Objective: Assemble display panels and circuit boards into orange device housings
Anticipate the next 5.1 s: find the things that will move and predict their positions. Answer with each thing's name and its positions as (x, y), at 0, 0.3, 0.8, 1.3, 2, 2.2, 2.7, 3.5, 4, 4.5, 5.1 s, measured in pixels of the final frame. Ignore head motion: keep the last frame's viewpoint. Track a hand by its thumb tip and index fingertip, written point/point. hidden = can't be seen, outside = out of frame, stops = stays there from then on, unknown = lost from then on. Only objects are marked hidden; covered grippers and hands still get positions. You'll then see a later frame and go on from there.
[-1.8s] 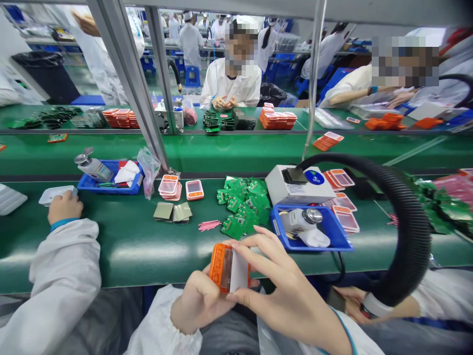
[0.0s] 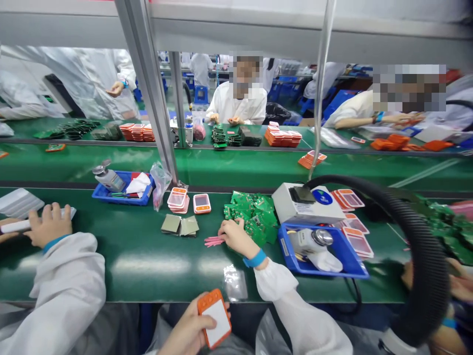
orange device housing: (214, 318) (229, 326) hidden hidden (248, 308) (248, 311) (247, 312) (249, 310) (243, 306) (226, 290) (192, 294)
white-backed display panel: (216, 321) (230, 331) hidden hidden (250, 315) (249, 317) (248, 319) (251, 321) (245, 314) (227, 296) (192, 298)
pink connector strip: hidden hidden hidden (254, 271) (244, 290) (244, 292) (243, 294) (248, 295) (244, 290) hidden hidden
left hand: (218, 329)/(220, 300) (227, 341)/(235, 309) unknown
right hand: (224, 233)/(220, 240) (221, 234)/(220, 237) (222, 227)/(219, 230) (276, 274)/(261, 278) (277, 298)/(259, 294) (277, 299)/(259, 294) (275, 303)/(257, 297) (269, 301)/(253, 297) (262, 307)/(256, 296) (237, 272)/(231, 260) (227, 236)/(230, 231)

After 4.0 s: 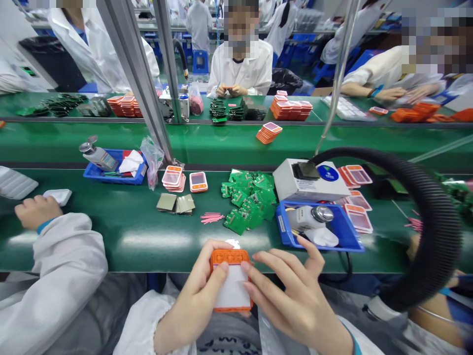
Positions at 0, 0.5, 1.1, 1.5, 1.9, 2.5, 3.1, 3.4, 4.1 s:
orange device housing: (231, 280) (216, 264) (182, 268) (198, 260) (204, 251) (208, 250) (211, 268) (210, 273) (211, 274)
white-backed display panel: (232, 287) (217, 270) (183, 272) (199, 264) (206, 254) (211, 256) (204, 267) (205, 278) (203, 280)
green circuit board: hidden hidden (235, 225) (237, 222) (228, 238) (223, 246) (217, 274) (218, 279) (221, 274)
left hand: (230, 261)/(233, 255) (215, 248)/(214, 240) (167, 293)/(183, 246) (189, 279)/(196, 230) (208, 254)/(204, 228) (225, 275)/(222, 236) (206, 288)/(221, 241) (204, 267)/(220, 243) (203, 257)/(216, 244)
right hand: (249, 281)/(244, 270) (228, 248)/(222, 236) (222, 214)/(226, 208) (233, 212)/(235, 216) (234, 222)/(230, 215) (209, 237)/(204, 240) (219, 306)/(217, 245) (225, 297)/(213, 257) (225, 296)/(217, 263)

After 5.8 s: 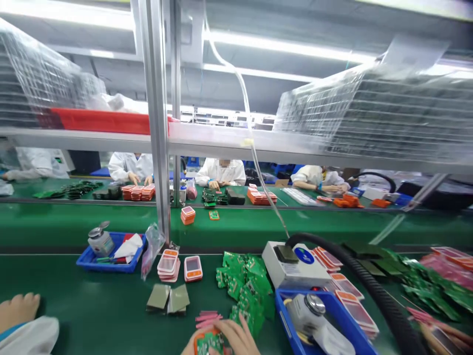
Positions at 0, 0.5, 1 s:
orange device housing: (208, 345) (205, 354) outside
green circuit board: (210, 345) (205, 353) outside
right hand: outside/(210, 326) outside/(206, 329) outside

